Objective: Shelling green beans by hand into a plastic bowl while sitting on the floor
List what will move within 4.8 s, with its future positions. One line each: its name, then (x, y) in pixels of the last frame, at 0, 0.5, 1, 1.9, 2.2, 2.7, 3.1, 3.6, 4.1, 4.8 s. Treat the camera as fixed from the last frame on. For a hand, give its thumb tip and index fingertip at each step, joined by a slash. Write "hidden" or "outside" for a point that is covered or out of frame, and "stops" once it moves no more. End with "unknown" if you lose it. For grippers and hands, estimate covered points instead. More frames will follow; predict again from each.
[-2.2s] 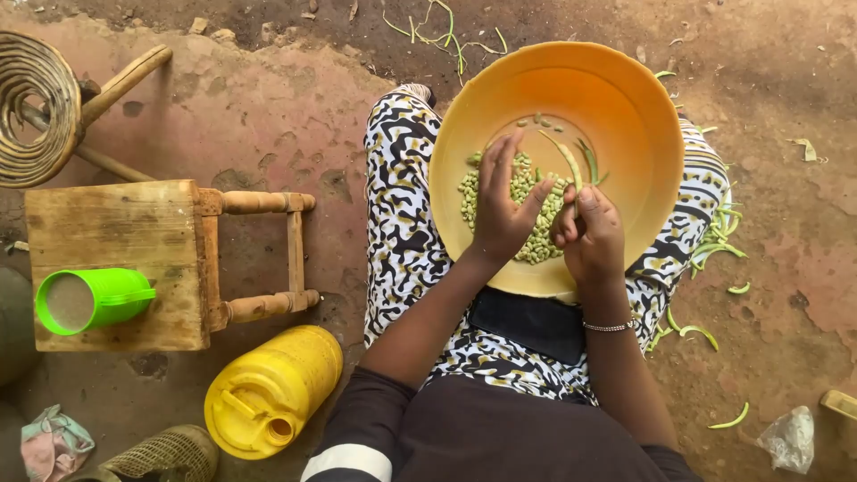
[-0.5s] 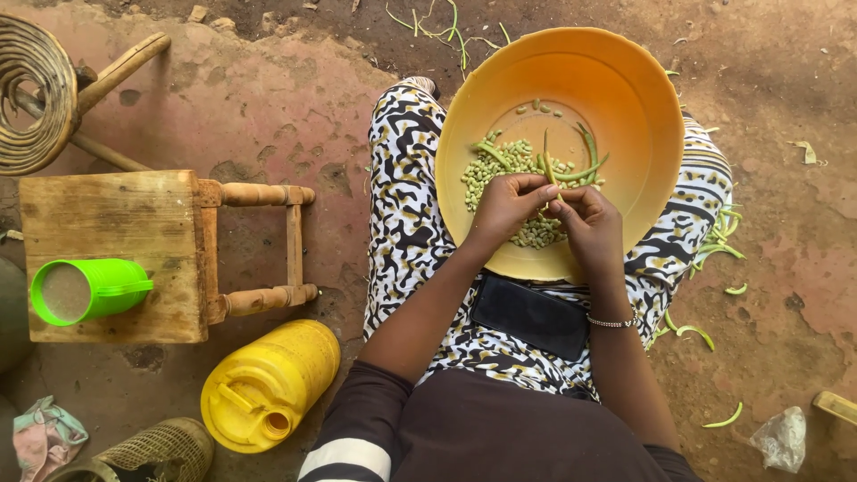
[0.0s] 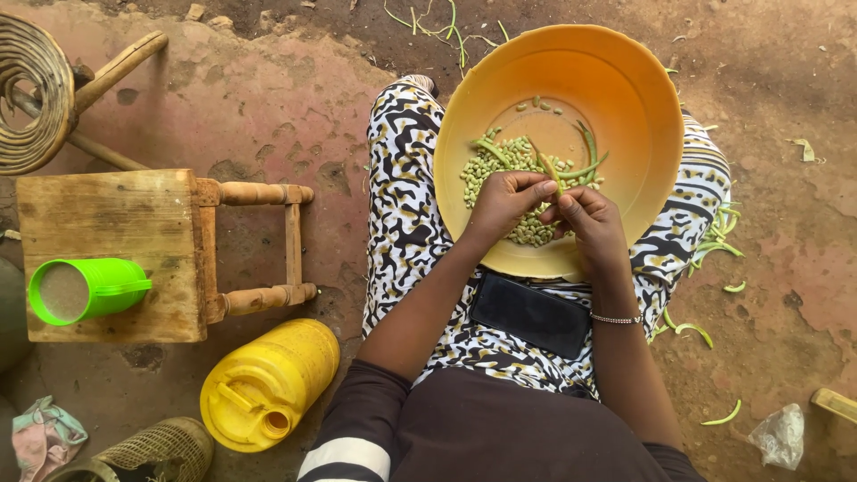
pale yellow-green bean pod: (553, 175) (556, 173) (550, 177) (537, 193) (545, 193) (551, 203) (533, 180) (538, 184) (532, 182) (545, 175)
left hand: (552, 185)/(553, 180) (552, 189)/(554, 179) (547, 192)/(557, 190) (544, 172)/(553, 188) (541, 171)/(555, 185) (551, 187)/(550, 204) (555, 186)/(546, 182) (563, 199)/(553, 185) (556, 196)/(546, 187) (558, 191)/(554, 176)
right hand: (563, 196)/(557, 202) (554, 202)/(558, 198) (552, 204)/(553, 200) (543, 210)/(536, 224) (569, 191)/(567, 192) (568, 192)/(566, 192) (549, 201)/(559, 193) (568, 187)/(562, 196) (564, 188)/(560, 195) (565, 192)/(571, 182)

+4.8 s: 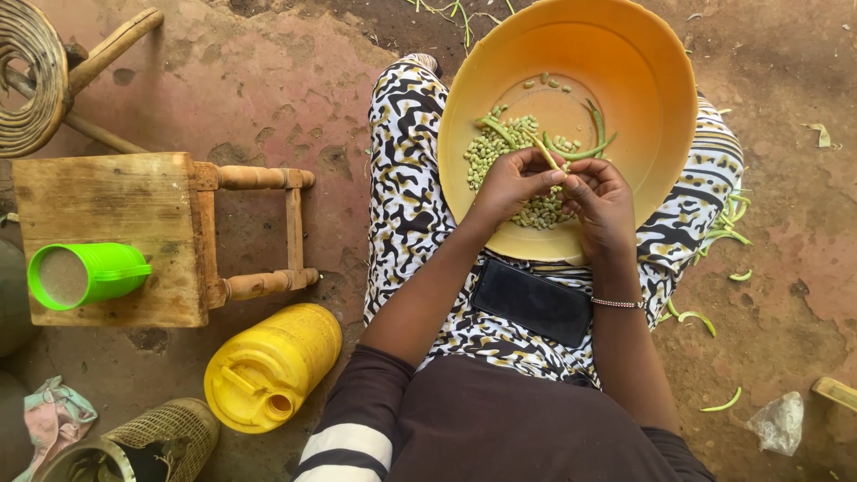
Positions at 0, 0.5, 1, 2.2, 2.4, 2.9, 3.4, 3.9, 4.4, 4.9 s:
pale yellow-green bean pod: (550, 161) (557, 168) (556, 174) (551, 172) (559, 171) (574, 183) (569, 159) (552, 153) (551, 168) (557, 159)
left hand: (563, 177)/(560, 162) (564, 181)/(567, 162) (562, 181)/(564, 170) (556, 170)/(552, 157) (564, 172)/(565, 157) (567, 172)/(557, 124) (567, 177)/(569, 171) (554, 158)/(555, 166) (545, 160)/(545, 174) (557, 161)/(554, 175)
right hand: (570, 179)/(577, 168) (558, 182)/(565, 175) (564, 177)/(577, 171) (559, 180)/(553, 183) (572, 179)/(562, 184) (594, 184)/(595, 193) (598, 168)/(590, 181) (561, 181)/(558, 176) (565, 185)/(555, 181) (579, 173)/(561, 191)

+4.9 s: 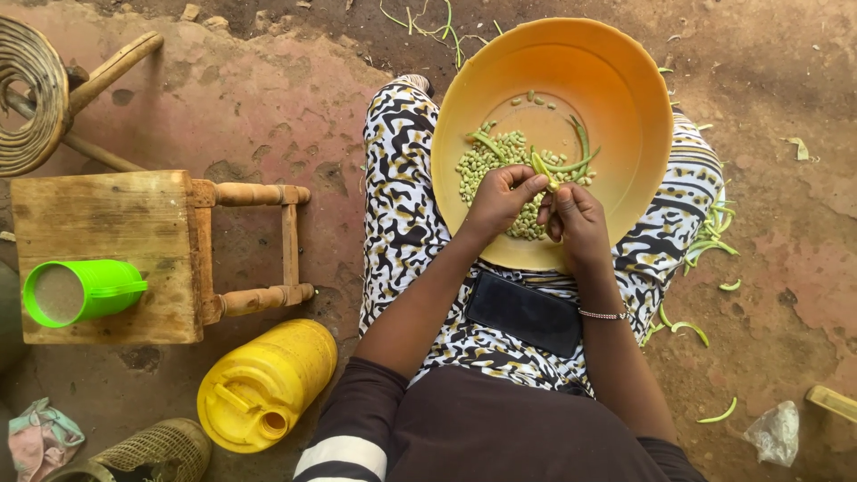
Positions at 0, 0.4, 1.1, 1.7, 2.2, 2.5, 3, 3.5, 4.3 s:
pale yellow-green bean pod: (546, 175) (544, 187) (546, 178) (535, 186) (545, 194) (542, 190) (536, 183) (543, 191) (503, 167)
left hand: (546, 177)/(544, 190) (543, 181)/(545, 197) (548, 179)/(554, 181) (547, 185)/(553, 187) (553, 189)/(561, 194) (556, 191)/(561, 190) (547, 184)/(547, 187) (561, 193)/(563, 200) (524, 161)/(530, 170)
right hand: (568, 188)/(551, 206) (563, 191)/(548, 215) (572, 186)/(564, 185) (573, 183)/(559, 201) (583, 180)/(567, 208) (579, 177)/(566, 201) (570, 181)/(554, 183) (589, 181)/(571, 193) (566, 179)/(559, 184)

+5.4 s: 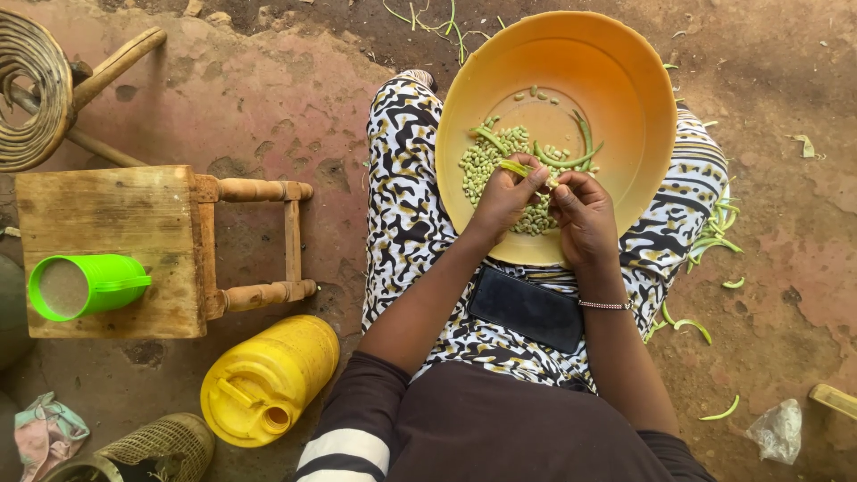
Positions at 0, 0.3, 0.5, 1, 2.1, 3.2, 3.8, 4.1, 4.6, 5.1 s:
pale yellow-green bean pod: (522, 170) (528, 176) (529, 179) (554, 197) hidden hidden hidden hidden hidden hidden
short green bean pod: (493, 139) (493, 139) (493, 139) (493, 139) (500, 138) (553, 164) (545, 160) (544, 163) (544, 165) (564, 166)
left hand: (546, 168)/(540, 171) (550, 174)/(545, 179) (562, 186)/(555, 182) (561, 188)/(565, 186) (541, 173)/(526, 144) (543, 163)/(551, 155) (538, 162)/(544, 155) (540, 165)/(540, 158) (546, 166)/(540, 161) (557, 180)/(552, 172)
right hand: (559, 187)/(561, 182) (561, 188)/(561, 185) (566, 185)/(568, 189) (565, 188)/(593, 212) (707, 238)/(706, 239) (556, 176)/(543, 188) (546, 173)/(538, 190) (541, 173)/(540, 179) (541, 175)/(551, 167) (581, 165)/(576, 158)

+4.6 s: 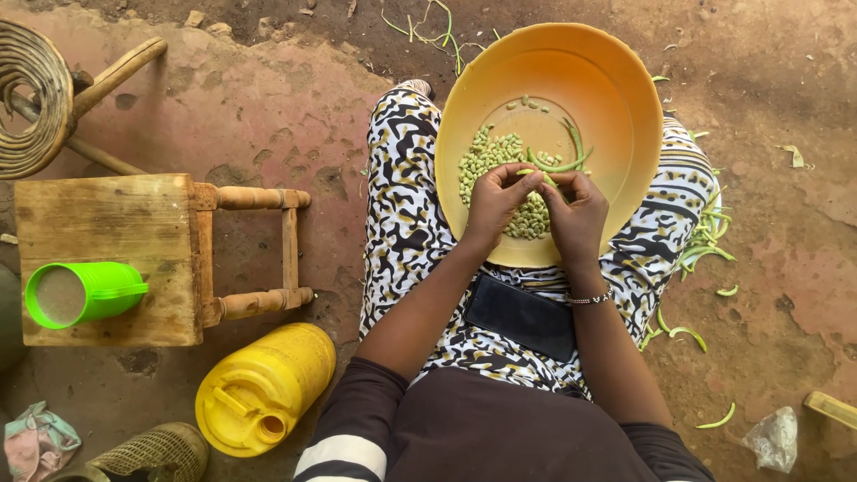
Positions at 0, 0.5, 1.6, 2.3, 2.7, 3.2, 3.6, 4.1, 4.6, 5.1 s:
short green bean pod: (538, 175) (558, 176) (565, 187) (554, 182) (557, 183) (549, 183) (555, 179) (545, 181) (613, 193) hidden
left hand: (541, 176)/(534, 171) (551, 189)/(546, 182) (548, 187)/(552, 186) (537, 179)/(523, 162) (538, 179)/(517, 152) (539, 180)/(519, 153) (552, 182)/(550, 176) (542, 178)/(537, 176) (529, 169)/(529, 166) (515, 165)/(524, 165)
right hand: (536, 184)/(546, 177) (574, 174)/(569, 168) (590, 167)/(568, 170) (554, 193)/(560, 172) (549, 186)/(552, 176) (561, 176)/(552, 175) (569, 178)/(563, 172) (545, 190)/(547, 174) (654, 181)/(640, 181) (688, 275)/(686, 262)

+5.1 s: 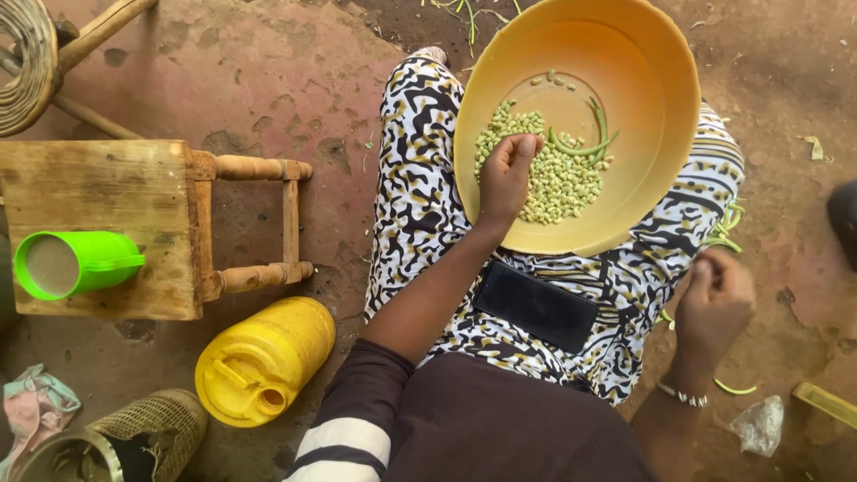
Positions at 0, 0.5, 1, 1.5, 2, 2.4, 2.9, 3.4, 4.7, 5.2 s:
long curved green bean pod: (584, 151) (577, 147) (570, 121) (555, 143) (545, 157) (548, 159) (555, 150) (571, 149) (570, 149) (588, 146)
left hand: (530, 144)/(539, 144) (520, 135)/(532, 140) (541, 142)/(537, 123) (537, 145)/(538, 127) (532, 141)/(535, 136) (530, 143)/(543, 140) (543, 158)/(551, 151) (560, 157)/(552, 150) (537, 154)/(546, 162) (553, 153)/(557, 160)
right hand: (703, 266)/(701, 252) (585, 156)/(582, 142) (568, 145)/(556, 141) (566, 151)/(555, 186) (535, 166)/(526, 178) (544, 166)/(536, 186) (646, 142)/(636, 135) (567, 154)/(563, 147) (557, 159)/(565, 147) (605, 135)/(585, 146)

